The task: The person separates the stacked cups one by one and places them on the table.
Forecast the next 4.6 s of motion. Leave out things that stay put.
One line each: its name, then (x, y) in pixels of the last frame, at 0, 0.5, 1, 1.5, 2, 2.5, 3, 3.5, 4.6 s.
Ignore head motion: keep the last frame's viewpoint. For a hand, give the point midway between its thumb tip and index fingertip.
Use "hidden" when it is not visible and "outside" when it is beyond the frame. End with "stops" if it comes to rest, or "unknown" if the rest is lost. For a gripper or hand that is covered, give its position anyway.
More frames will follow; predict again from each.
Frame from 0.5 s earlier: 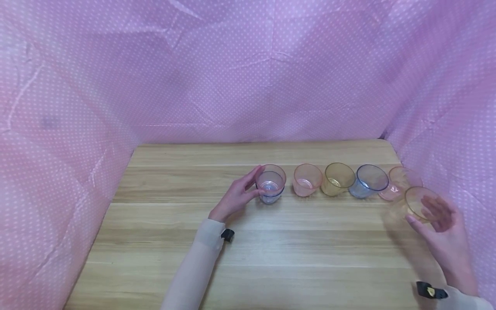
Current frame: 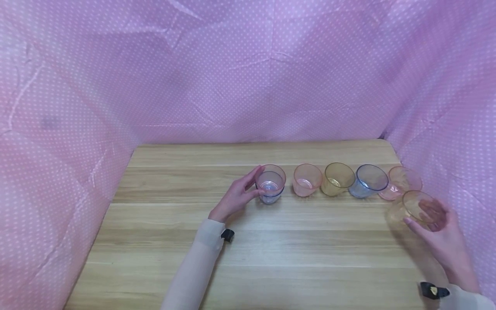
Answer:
right hand: (422, 210) (423, 213) (428, 214) (440, 207) (411, 196) (346, 191) (301, 189) (278, 182) (270, 186)

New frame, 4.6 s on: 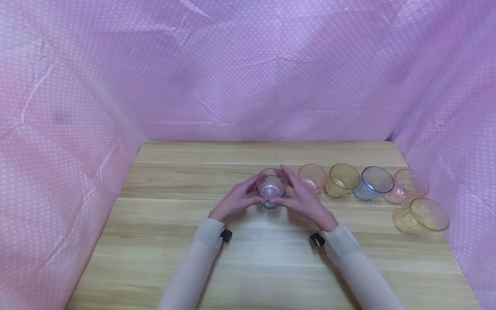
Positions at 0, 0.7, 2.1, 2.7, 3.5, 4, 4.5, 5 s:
pink transparent cup: (272, 184) (272, 184) (276, 180) (286, 181) (317, 187) (343, 193) (363, 196) (374, 199)
right hand: (274, 184) (272, 186) (277, 182) (288, 183) (318, 191) (342, 197) (363, 200) (374, 203)

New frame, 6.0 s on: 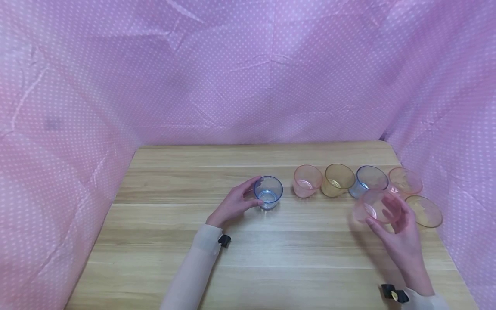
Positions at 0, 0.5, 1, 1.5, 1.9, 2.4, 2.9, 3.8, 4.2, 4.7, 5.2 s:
right hand: (381, 210) (381, 212) (382, 213) (384, 213) (386, 212) (389, 208) (365, 202) (289, 200) (277, 195) (272, 194) (271, 193)

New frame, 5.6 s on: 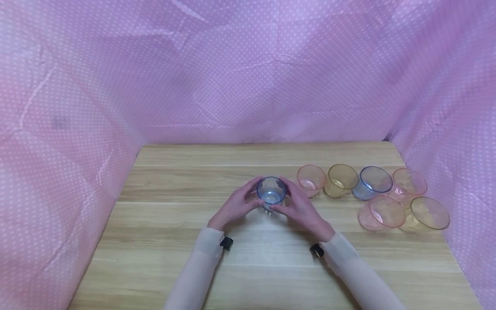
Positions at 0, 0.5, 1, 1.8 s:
blue transparent cup: (271, 193) (279, 193) (294, 196) (329, 202)
left hand: (262, 190) (254, 182) (247, 180) (245, 182)
right hand: (273, 194) (281, 196) (298, 199) (329, 205)

